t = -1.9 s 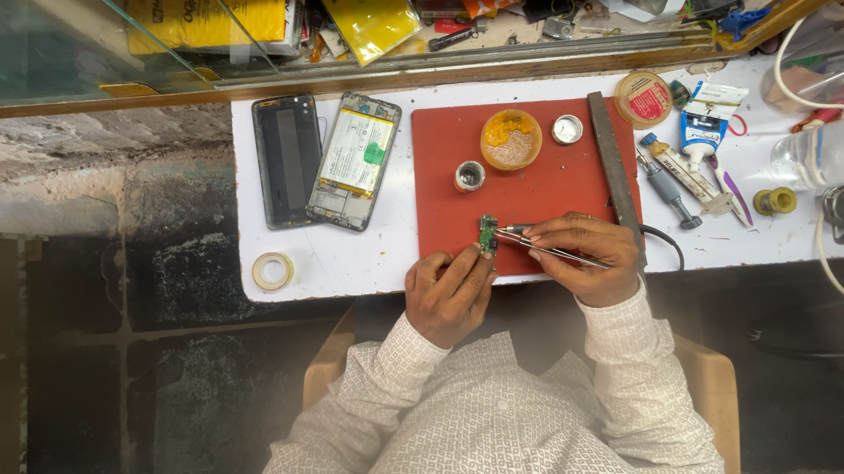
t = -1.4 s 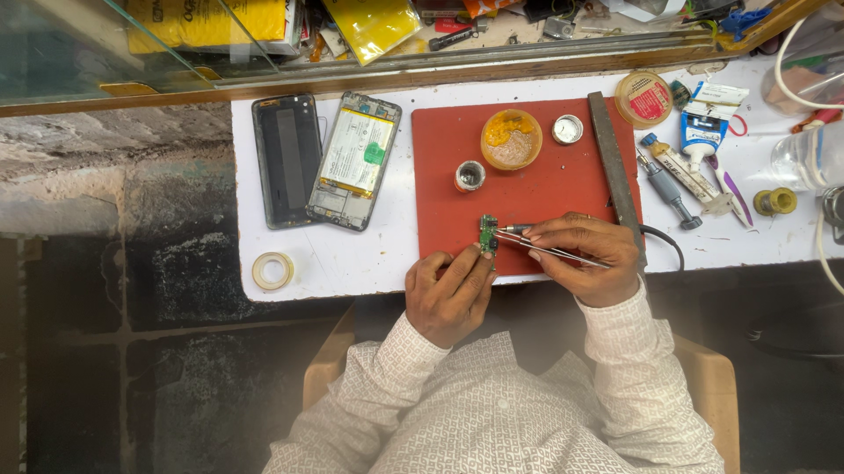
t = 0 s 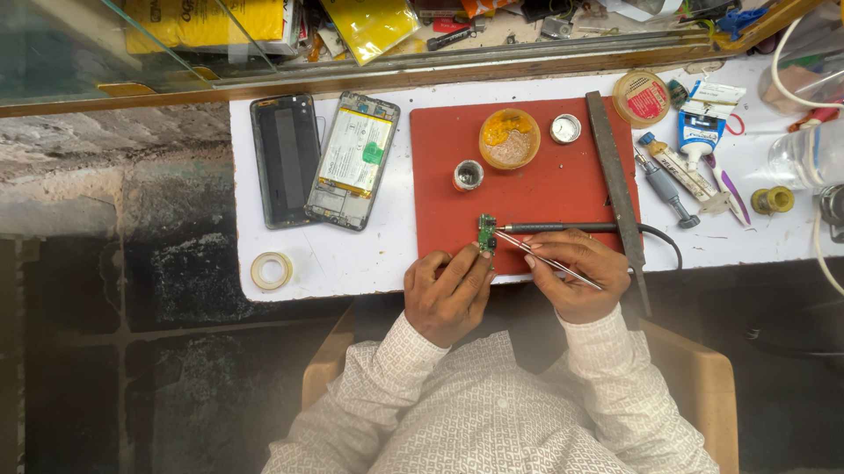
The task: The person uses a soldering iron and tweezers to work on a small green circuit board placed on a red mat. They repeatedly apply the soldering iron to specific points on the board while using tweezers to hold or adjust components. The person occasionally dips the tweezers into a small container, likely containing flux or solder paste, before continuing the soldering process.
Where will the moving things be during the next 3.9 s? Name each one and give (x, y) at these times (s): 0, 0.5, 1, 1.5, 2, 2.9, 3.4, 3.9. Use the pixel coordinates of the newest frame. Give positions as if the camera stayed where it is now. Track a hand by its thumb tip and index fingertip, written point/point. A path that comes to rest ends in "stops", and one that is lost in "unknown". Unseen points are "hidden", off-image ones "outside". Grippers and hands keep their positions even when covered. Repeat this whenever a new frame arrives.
left hand: (488, 271)/(486, 253) (488, 271)/(486, 253) (488, 271)/(486, 253) (487, 271)/(486, 255) (487, 270)/(486, 253) (505, 268)/(464, 246) (498, 258)/(465, 247) (485, 254)/(465, 244)

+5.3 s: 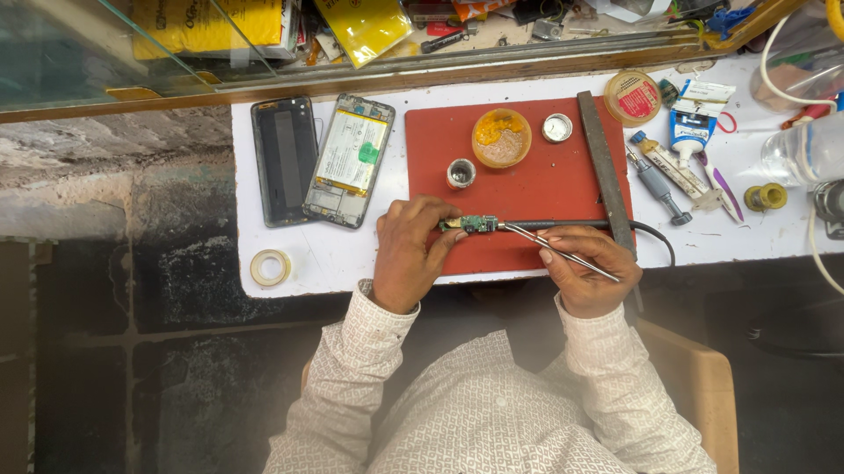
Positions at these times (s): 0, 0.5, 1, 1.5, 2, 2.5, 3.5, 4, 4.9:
small green circuit board: (468, 224) (469, 224) (453, 217) (443, 121) (412, 42) (466, 180) (466, 222) stops
metal tweezers: (561, 252) (560, 251) (567, 247) (561, 242) (561, 241) (577, 245) (570, 255) (563, 258) (544, 254)
left hand: (463, 236)/(457, 216) (463, 234)/(456, 215) (444, 230)/(438, 213) (415, 143)/(414, 123) (395, 50)/(398, 45) (448, 200)/(445, 172) (460, 233)/(452, 216) stops
right hand: (543, 251)/(555, 243) (543, 251)/(555, 243) (551, 247)/(563, 238) (546, 243)/(558, 235) (545, 242)/(555, 232) (557, 245)/(571, 237) (554, 255)/(565, 247) (546, 258)/(558, 250) (529, 251)/(531, 240)

